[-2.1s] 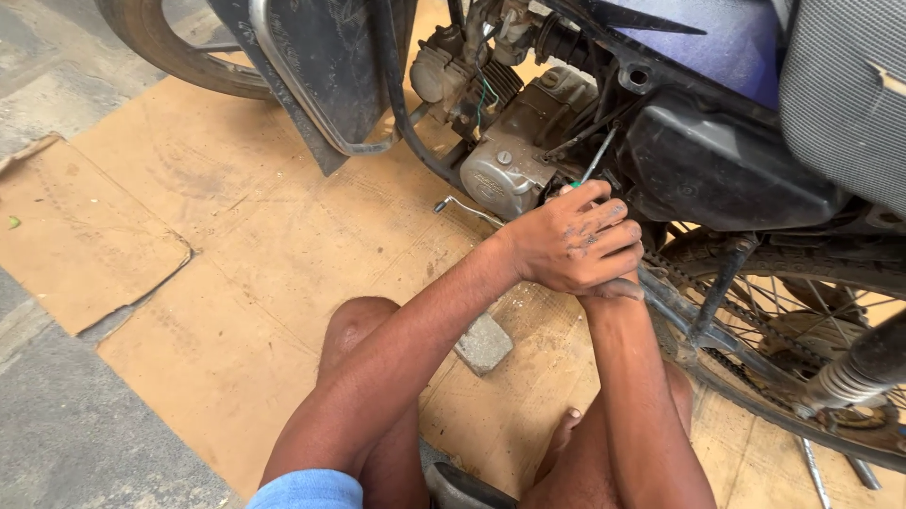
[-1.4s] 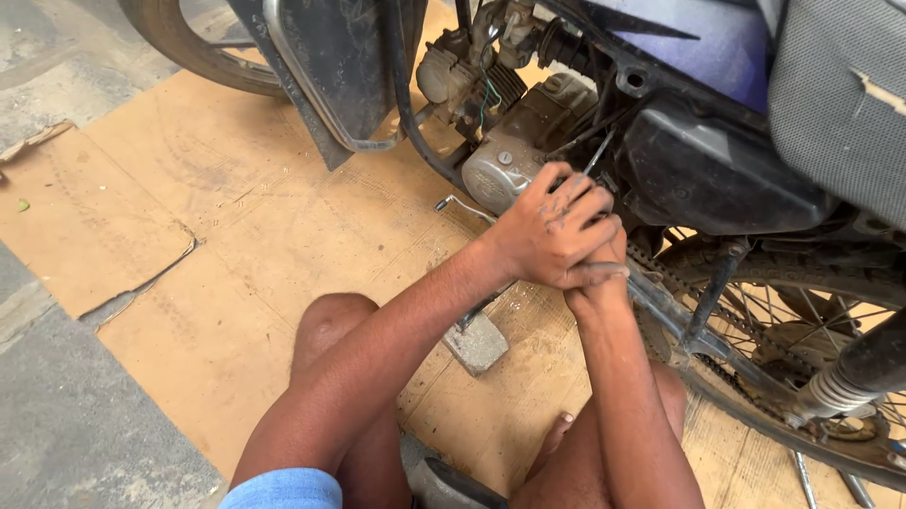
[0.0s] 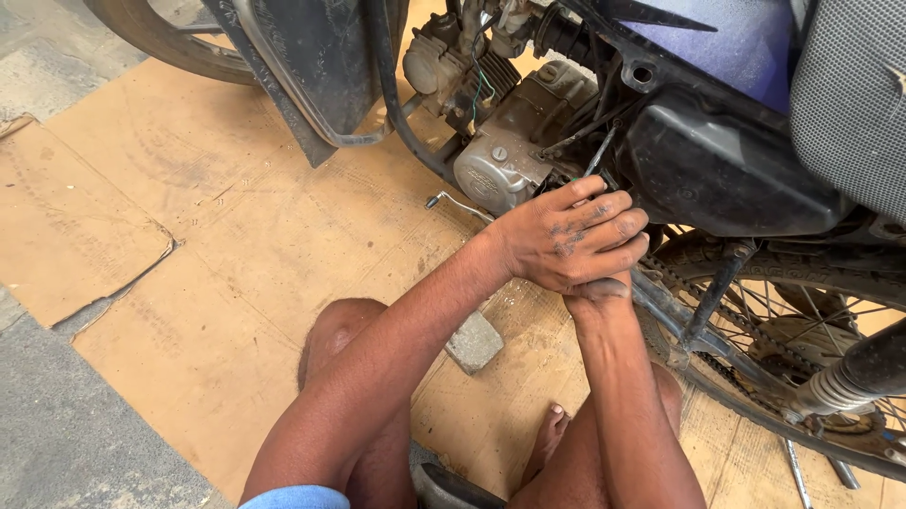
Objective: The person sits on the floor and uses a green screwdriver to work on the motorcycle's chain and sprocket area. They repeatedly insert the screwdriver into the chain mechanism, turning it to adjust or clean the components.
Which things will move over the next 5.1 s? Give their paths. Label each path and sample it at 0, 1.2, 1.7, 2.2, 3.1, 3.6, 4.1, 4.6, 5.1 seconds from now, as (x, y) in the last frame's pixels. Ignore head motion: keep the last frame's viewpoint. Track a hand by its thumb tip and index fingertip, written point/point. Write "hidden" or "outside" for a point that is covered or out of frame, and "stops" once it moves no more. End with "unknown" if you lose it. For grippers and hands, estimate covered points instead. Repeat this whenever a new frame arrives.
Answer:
left hand: (627, 289)/(642, 240) (607, 196)/(584, 169) (587, 169)/(580, 163) (627, 246)/(614, 208) (637, 278)/(621, 194) (620, 288)/(609, 217) (618, 303)/(622, 224) (617, 302)/(621, 228) (616, 318)/(629, 249)
right hand: (614, 214)/(591, 195) (564, 190)/(551, 201) (559, 177)/(536, 192) (567, 185)/(538, 191) (581, 167)/(570, 177) (566, 165)/(555, 181) (552, 202)/(542, 215) (542, 255)/(534, 264) (543, 251)/(534, 257)

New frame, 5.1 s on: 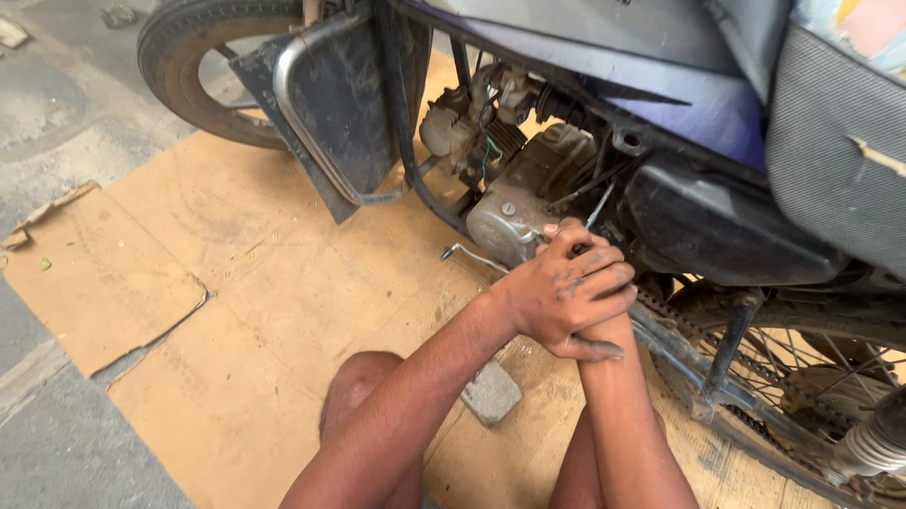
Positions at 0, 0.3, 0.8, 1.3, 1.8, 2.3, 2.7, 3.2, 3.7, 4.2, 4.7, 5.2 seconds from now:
green-handled screwdriver: (580, 242) (578, 231) (662, 290) (758, 345) (812, 370) (786, 342) (779, 332) (796, 333) (777, 335) (793, 327) (798, 314) (815, 320)
left hand: (617, 357)/(625, 289) (629, 363)/(633, 291) (710, 442)/(744, 365) (719, 450)/(784, 404) (761, 485)/(841, 432) (779, 479)/(855, 418) (779, 472)/(866, 414) (770, 472)/(857, 418) (767, 466)/(852, 416) (768, 449)/(862, 426) (788, 442)/(808, 319) (815, 445)/(744, 362)
right hand: (550, 292)/(542, 298) (551, 304)/(541, 307) (602, 306)/(587, 299) (739, 332)/(728, 318) (765, 422)/(804, 379) (692, 412)/(724, 379) (688, 405)/(717, 377) (730, 355)/(771, 323) (777, 348)/(755, 310) (787, 337)/(755, 321) (812, 326)/(762, 319) (827, 329)/(777, 343)

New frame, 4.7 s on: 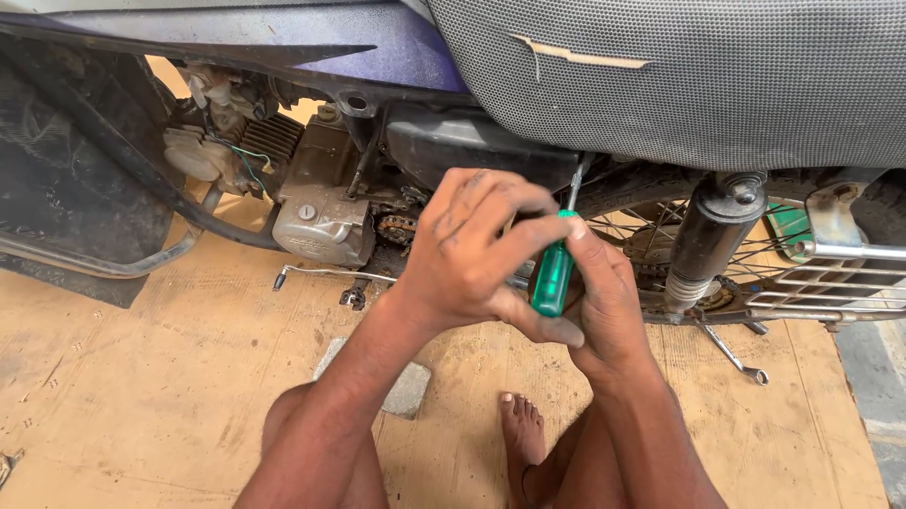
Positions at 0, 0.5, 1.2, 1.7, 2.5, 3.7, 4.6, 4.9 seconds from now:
green-handled screwdriver: (565, 223) (581, 222) (575, 213) (581, 214) (586, 223) (558, 207) (587, 222) (568, 205)
left hand: (589, 350)/(562, 232) (611, 339)/(538, 291) (574, 300)/(546, 285) (568, 302)/(592, 270) (578, 308)/(601, 275) (567, 285)/(567, 261) (621, 311)/(660, 241) (600, 291)/(606, 212)
right hand: (585, 225)/(552, 233) (597, 221)/(570, 251) (607, 207)/(555, 240) (604, 217)/(578, 262) (611, 221)/(575, 267) (596, 222)/(568, 246) (644, 239)/(590, 242) (579, 252)/(628, 192)

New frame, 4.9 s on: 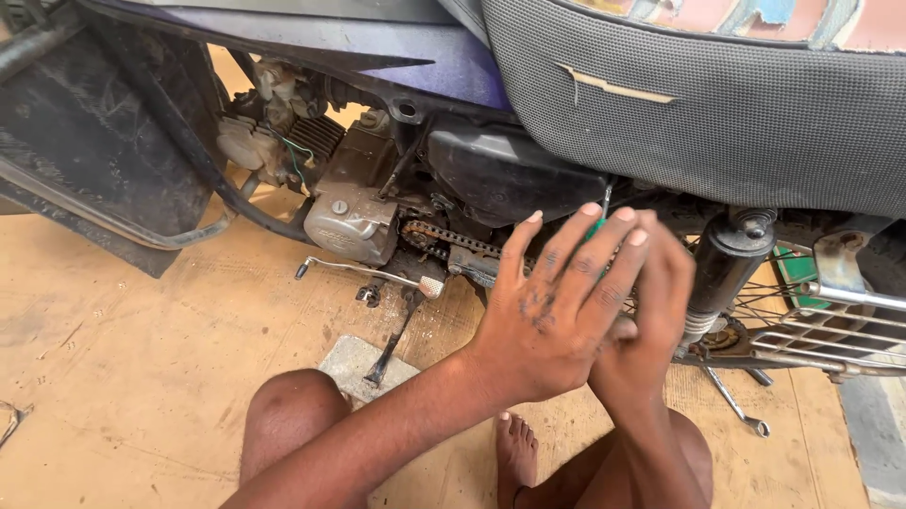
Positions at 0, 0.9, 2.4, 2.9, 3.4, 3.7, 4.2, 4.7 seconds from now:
green-handled screwdriver: (599, 226) (662, 251) (631, 245) (621, 245) (628, 243) (628, 246) (623, 249) (632, 253)
left hand: (621, 309)/(634, 235) (671, 411)/(685, 341) (649, 334)/(626, 284) (638, 323)/(588, 312) (651, 345)/(587, 304) (651, 347)/(573, 301) (652, 346)/(572, 309) (665, 344)/(608, 327)
right hand: (603, 271)/(655, 220) (675, 286)/(703, 307) (629, 291)/(656, 266) (655, 308)/(659, 288) (612, 286)/(671, 311) (613, 279)/(668, 281) (611, 285)/(654, 280) (662, 298)/(661, 277)

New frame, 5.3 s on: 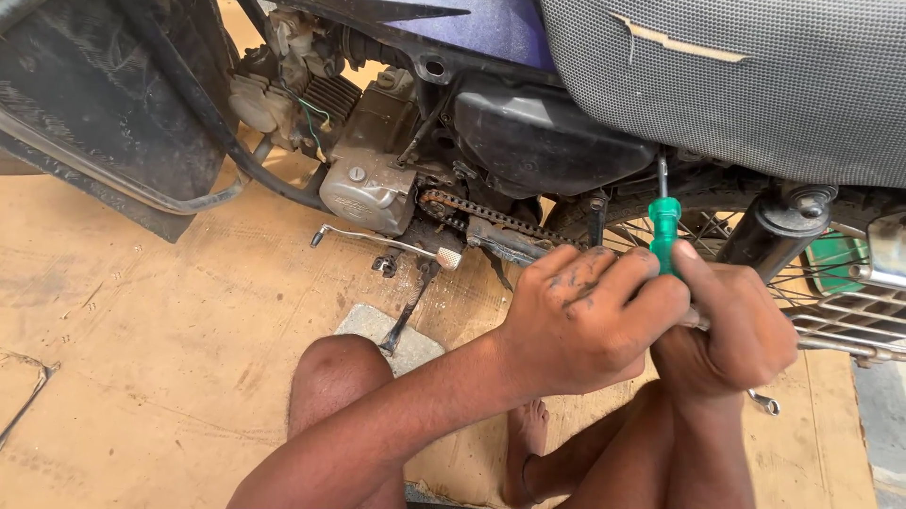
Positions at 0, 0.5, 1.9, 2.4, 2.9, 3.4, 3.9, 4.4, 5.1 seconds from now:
left hand: (672, 290)/(650, 305) (697, 327)/(664, 298) (700, 338)/(653, 293) (683, 311)/(633, 283) (705, 319)/(641, 303) (702, 310)/(644, 298) (696, 323)/(639, 306) (662, 294)/(640, 292) (694, 313)/(631, 279)
right hand: (660, 258)/(679, 241) (686, 252)/(702, 287) (683, 268)/(713, 283) (668, 285)/(689, 228) (667, 265)/(703, 253) (667, 259)/(707, 246) (656, 275)/(703, 272) (686, 267)/(707, 244) (677, 273)/(700, 258)

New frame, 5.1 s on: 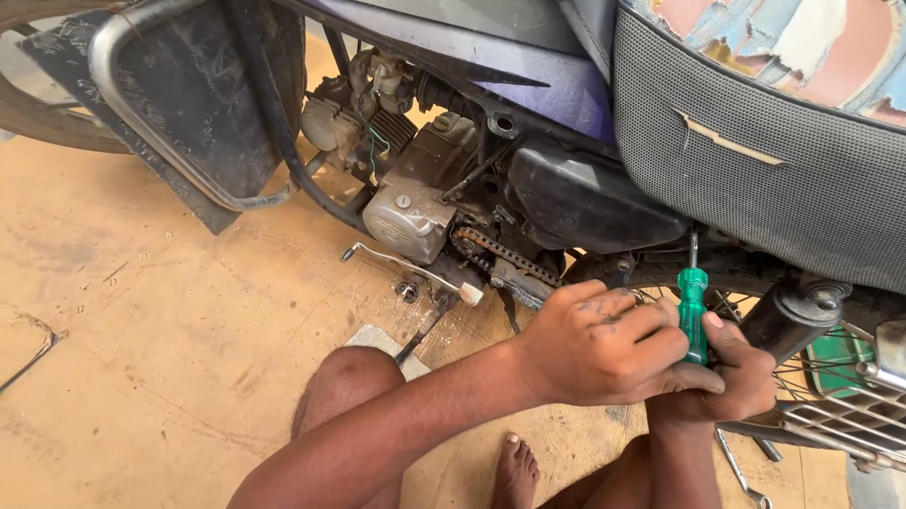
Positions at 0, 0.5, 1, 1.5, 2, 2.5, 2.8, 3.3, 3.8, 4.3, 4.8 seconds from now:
left hand: (709, 380)/(654, 341) (696, 371)/(656, 331) (694, 370)/(657, 329) (706, 389)/(654, 342) (709, 383)/(645, 346) (716, 385)/(652, 346) (713, 379)/(652, 342) (719, 378)/(660, 346) (728, 384)/(651, 358) (700, 376)/(637, 337) (731, 390)/(653, 363)
right hand: (692, 344)/(715, 335) (670, 327)/(722, 326) (687, 326)/(694, 303) (687, 305)/(718, 319) (695, 339)/(706, 304) (684, 314)/(709, 305) (679, 311)/(708, 306) (694, 316)/(729, 310) (690, 312)/(741, 341) (705, 354)/(696, 309) (686, 326)/(734, 344)

